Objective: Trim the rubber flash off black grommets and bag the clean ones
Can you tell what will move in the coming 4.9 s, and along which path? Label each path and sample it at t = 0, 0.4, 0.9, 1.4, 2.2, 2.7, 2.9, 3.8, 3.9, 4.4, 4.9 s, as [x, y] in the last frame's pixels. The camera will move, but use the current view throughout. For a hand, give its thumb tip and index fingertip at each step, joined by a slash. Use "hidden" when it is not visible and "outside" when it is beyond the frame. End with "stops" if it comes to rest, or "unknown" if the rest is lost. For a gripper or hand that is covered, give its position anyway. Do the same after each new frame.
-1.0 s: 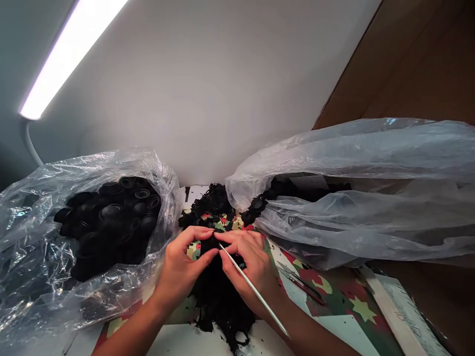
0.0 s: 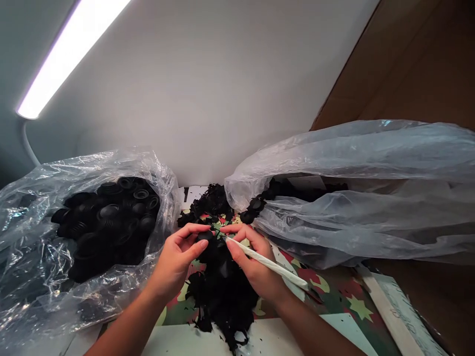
white-handled craft knife: [266, 262] [261, 268] [216, 280] [214, 284] [210, 320] [221, 276] [228, 281] [242, 249] [245, 243] [251, 247] [240, 266]
black ribbed rubber grommet: [209, 242] [210, 244] [209, 247] [203, 248] [202, 254] [196, 247] [203, 251] [204, 246] [205, 246] [211, 246] [207, 249]
left hand: [208, 240]/[207, 231] [214, 246]/[209, 240] [217, 251]/[212, 237] [214, 252]/[210, 243] [200, 227]/[195, 233] [196, 233]/[190, 235] [207, 238]/[199, 240] [199, 237]/[197, 237] [200, 239]/[199, 239] [204, 238]/[202, 233] [208, 242]/[197, 241]
right hand: [229, 241]/[234, 251] [225, 248]/[228, 259] [211, 250]/[217, 253] [209, 252]/[219, 266] [209, 263]/[212, 283] [215, 246]/[215, 257] [217, 248]/[211, 248] [216, 245]/[218, 250] [214, 244]/[216, 261] [217, 249]/[224, 260] [220, 245]/[217, 248]

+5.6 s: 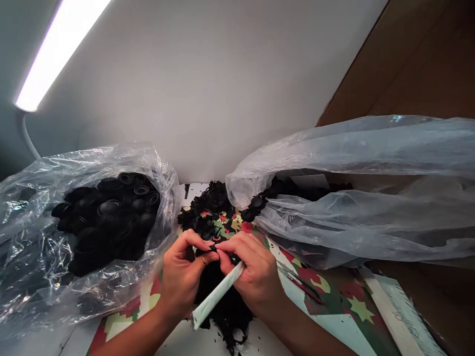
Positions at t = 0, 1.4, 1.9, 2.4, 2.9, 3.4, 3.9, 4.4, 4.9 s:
white-handled craft knife: [219, 293] [221, 268] [221, 273] [199, 297] [214, 261] [220, 277] [234, 252] [211, 280] [241, 236]
black ribbed rubber grommet: [205, 255] [208, 244] [204, 248] [197, 250] [191, 237] [202, 246] [201, 245] [203, 249] [204, 239]
left hand: [217, 250]/[206, 253] [217, 252]/[216, 237] [218, 256]/[206, 249] [208, 237]/[198, 248] [196, 235]/[195, 233] [217, 250]/[206, 241] [219, 251]/[206, 245] [221, 254]/[209, 249] [205, 246]/[207, 229]
right hand: [224, 247]/[217, 254] [224, 246]/[217, 249] [218, 250]/[221, 259] [209, 248]/[211, 267] [211, 242]/[217, 258] [218, 244]/[207, 243] [228, 232]/[224, 238] [219, 244]/[213, 251] [229, 234]/[228, 244]

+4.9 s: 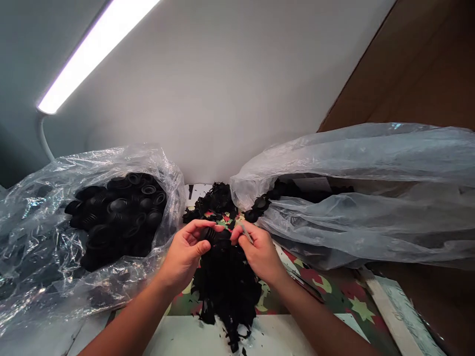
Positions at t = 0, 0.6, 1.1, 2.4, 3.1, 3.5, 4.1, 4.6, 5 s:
white-handled craft knife: [246, 234] [254, 232] [250, 232] hidden [257, 266] [254, 273] [259, 242] [286, 233] [278, 239]
black ribbed rubber grommet: [212, 235] [218, 238] [168, 206] [160, 199] stops
black rubber grommets with ragged flash: hidden hidden hidden [217, 234] [212, 233] [211, 238] [186, 211] [204, 234] [207, 233]
left hand: [214, 242]/[213, 227] [221, 244]/[217, 230] [165, 209]/[177, 199] [224, 238]/[208, 240] [220, 236]/[203, 233] [225, 243]/[214, 234] [183, 210]/[170, 211] [199, 221]/[206, 224] [224, 238]/[217, 232]
right hand: [234, 233]/[233, 242] [227, 235]/[227, 247] [238, 228]/[234, 243] [242, 226]/[229, 228] [230, 240]/[230, 248] [229, 242]/[223, 242] [242, 228]/[238, 232] [252, 217]/[257, 228] [242, 223]/[247, 234]

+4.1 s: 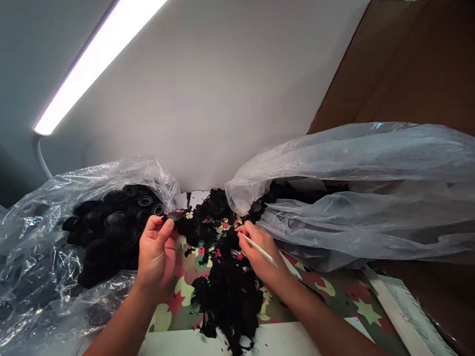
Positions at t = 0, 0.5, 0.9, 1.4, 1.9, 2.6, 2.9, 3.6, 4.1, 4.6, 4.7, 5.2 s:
white-handled craft knife: [257, 248] [281, 238] [274, 246] [262, 277] [255, 283] [274, 241] [275, 239] [253, 277] [253, 250] [267, 269] [261, 272] [255, 276]
black rubber grommets with ragged flash: [182, 222] [200, 244] [205, 242] [205, 246] [206, 247] [205, 241] [209, 242] [204, 245] [200, 246] [199, 242] stops
left hand: [177, 221]/[166, 223] [195, 231]/[203, 233] [221, 247]/[215, 241] [222, 247]/[215, 241] [222, 248]/[215, 244] [199, 227]/[204, 229] [224, 253]/[207, 237] [220, 250]/[204, 240] [219, 255]/[199, 242] [212, 243]/[193, 235] stops
right hand: [239, 235]/[235, 239] [246, 224]/[253, 235] [237, 230]/[243, 242] [227, 251]/[228, 261] [226, 251]/[222, 259] [238, 227]/[245, 238] [241, 225]/[247, 235] [224, 250]/[224, 260] [236, 237]/[231, 242] [230, 243]/[232, 252] [229, 247]/[229, 255] [227, 248]/[221, 251]

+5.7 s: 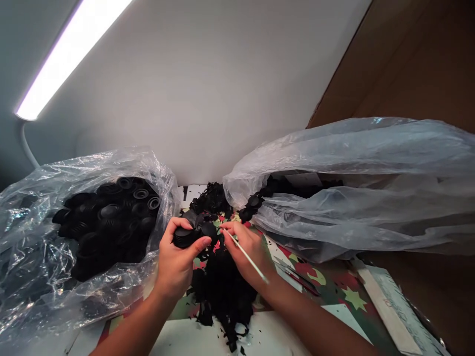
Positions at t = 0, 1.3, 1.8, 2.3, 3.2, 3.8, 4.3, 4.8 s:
white-handled craft knife: [246, 256] [221, 259] [235, 245] [246, 232] [236, 218] [215, 280] [221, 277] [212, 266]
black rubber grommets with ragged flash: [194, 235] [213, 244] [209, 244] [210, 243] [207, 248] stops
left hand: [210, 237]/[187, 232] [223, 254]/[226, 233] [222, 254]/[221, 235] [220, 247]/[218, 240] [219, 248]/[218, 247] [214, 247]/[215, 248] [212, 249]/[215, 249] [218, 249]/[217, 252]
right hand: [226, 232]/[220, 235] [215, 244]/[220, 242] [214, 242]/[217, 240] [219, 240]/[220, 241] [230, 225]/[231, 234] [221, 246]/[214, 251] [223, 243]/[215, 247] [226, 241]/[221, 249]

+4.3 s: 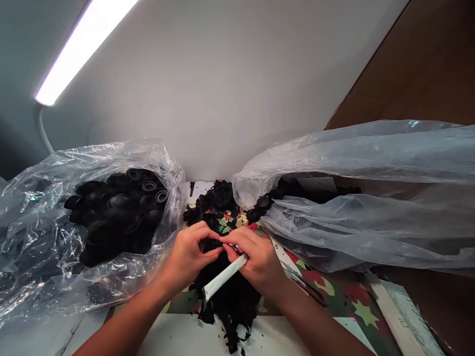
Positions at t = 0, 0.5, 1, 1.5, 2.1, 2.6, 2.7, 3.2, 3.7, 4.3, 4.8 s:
white-handled craft knife: [226, 275] [217, 263] [218, 279] [212, 272] [231, 251] [211, 283] [210, 282] [262, 225] [251, 234] [223, 267] [221, 264]
black rubber grommets with ragged flash: [212, 245] [212, 246] [209, 247] [211, 248] [210, 247] [210, 249] [211, 249] [212, 243] [219, 237] [219, 238] [216, 239]
left hand: [217, 246]/[220, 246] [224, 247]/[222, 249] [213, 247]/[219, 248] [214, 246]/[219, 249] [215, 246]/[218, 249] [212, 249]/[217, 252] [212, 250]/[218, 253] [222, 245]/[220, 242] [221, 243]/[222, 228] [227, 246]/[217, 219] [223, 248]/[209, 232]
right hand: [229, 241]/[221, 245] [232, 239]/[226, 247] [226, 245]/[216, 248] [226, 246]/[221, 256] [241, 234]/[233, 239] [224, 247]/[218, 257] [228, 243]/[222, 254] [244, 221]/[243, 226] [233, 230]/[228, 231] [232, 240]/[225, 240] [228, 239]/[226, 241]

